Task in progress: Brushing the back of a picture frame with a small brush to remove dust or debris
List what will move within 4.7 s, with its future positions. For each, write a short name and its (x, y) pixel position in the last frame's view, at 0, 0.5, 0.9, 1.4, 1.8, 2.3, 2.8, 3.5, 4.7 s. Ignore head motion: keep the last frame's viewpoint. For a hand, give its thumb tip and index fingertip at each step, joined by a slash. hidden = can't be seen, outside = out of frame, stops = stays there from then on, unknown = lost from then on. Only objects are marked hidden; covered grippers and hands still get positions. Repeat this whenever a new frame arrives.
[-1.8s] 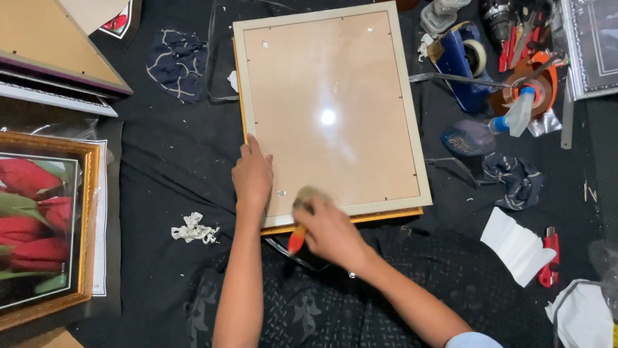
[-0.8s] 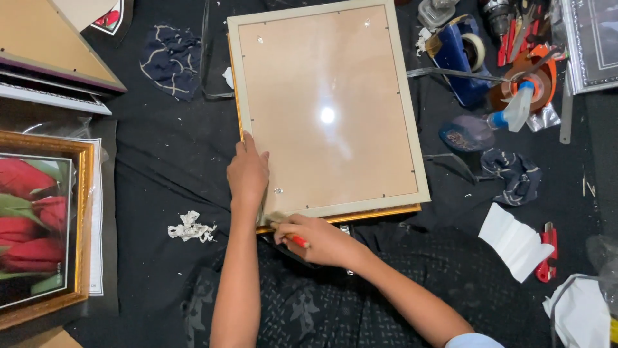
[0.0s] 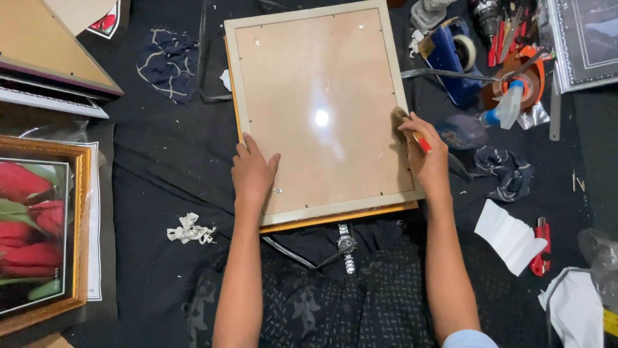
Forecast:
small paintbrush with red-tipped wooden handle: (412, 131) (300, 195) (414, 111) (270, 136) (407, 77) (266, 97) (360, 65) (371, 39) (411, 7)
left hand: (278, 156)/(245, 137) (272, 157)/(246, 138) (359, 211)/(349, 192) (355, 209)/(345, 194) (306, 183)/(282, 141) (321, 188)/(310, 162) (321, 198)/(307, 150) (321, 200)/(306, 151) (323, 196)/(308, 146)
right hand: (409, 132)/(399, 128) (295, 204)/(287, 202) (413, 109)/(413, 111) (259, 141)/(258, 137) (403, 82)/(408, 84) (258, 104)/(251, 97) (353, 73)/(353, 68) (371, 34)/(374, 26) (408, 8)/(405, 5)

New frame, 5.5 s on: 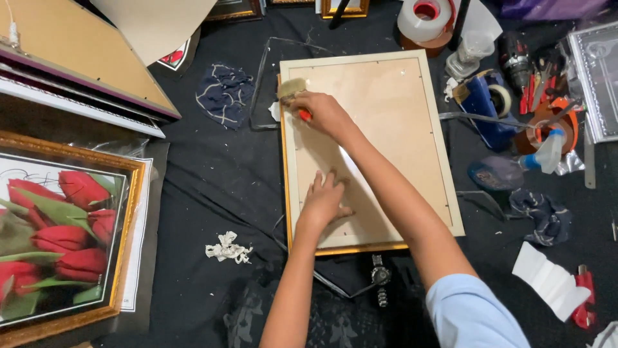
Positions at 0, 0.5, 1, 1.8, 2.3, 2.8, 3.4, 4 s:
small paintbrush with red-tipped wooden handle: (296, 102) (313, 218) (407, 232) (440, 235) (467, 187) (440, 83) (327, 64) (313, 202)
left hand: (351, 215)/(343, 188) (293, 154)/(291, 164) (293, 151)/(288, 158) (329, 170)/(314, 159) (353, 205)/(343, 165) (352, 202)/(341, 163) (353, 204)/(341, 164) (278, 148)/(264, 142)
right hand: (299, 116)/(292, 111) (330, 242)/(311, 229) (407, 232)/(401, 232) (438, 238)/(438, 231) (467, 187)/(463, 182) (445, 80)/(439, 79) (326, 72)/(318, 69) (322, 221)/(304, 209)

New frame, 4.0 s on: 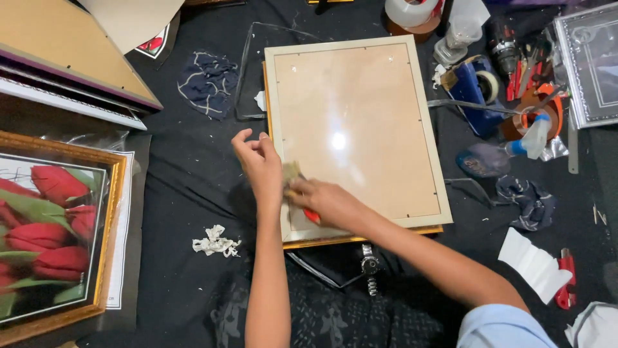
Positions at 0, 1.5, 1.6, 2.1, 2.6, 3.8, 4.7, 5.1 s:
small paintbrush with red-tipped wooden handle: (300, 192) (381, 185) (338, 218) (456, 166) (357, 199) (458, 183) (406, 182) (427, 174)
left hand: (263, 138)/(249, 132) (314, 155)/(318, 152) (313, 158)/(318, 155) (323, 175)/(323, 159) (305, 171)/(305, 150) (310, 172)/(312, 158) (329, 187)/(318, 159) (329, 190)/(319, 159)
right hand: (310, 211)/(292, 200) (379, 203)/(373, 188) (336, 226)/(327, 223) (455, 169)/(455, 164) (357, 199)/(351, 195) (454, 179)/(462, 187) (401, 185)/(397, 183) (421, 179)/(420, 175)

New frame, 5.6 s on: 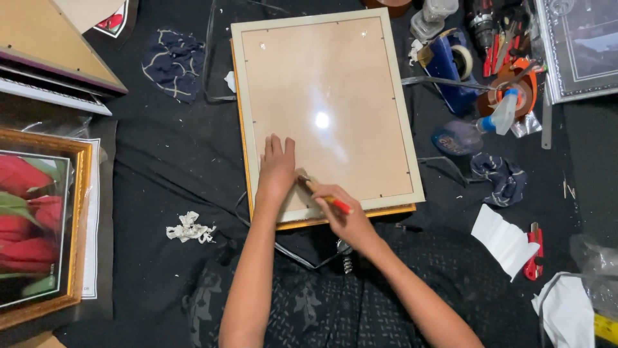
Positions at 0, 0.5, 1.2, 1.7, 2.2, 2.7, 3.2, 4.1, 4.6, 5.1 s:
small paintbrush with red-tipped wooden handle: (322, 192) (432, 148) (353, 173) (289, 146) (301, 148) (342, 161) (314, 150) (332, 153) (335, 157) (309, 144)
left hand: (296, 174)/(290, 143) (299, 170)/(290, 144) (340, 190)/(350, 140) (285, 167)/(289, 124) (317, 142)/(321, 132) (359, 155)/(357, 143) (309, 166)/(320, 127) (352, 156)/(351, 139) (346, 154)/(351, 135) (305, 141)/(303, 119)
right hand: (315, 202)/(311, 201) (427, 151)/(422, 150) (345, 179)/(346, 164) (366, 162)/(371, 144) (371, 161)/(376, 142) stops

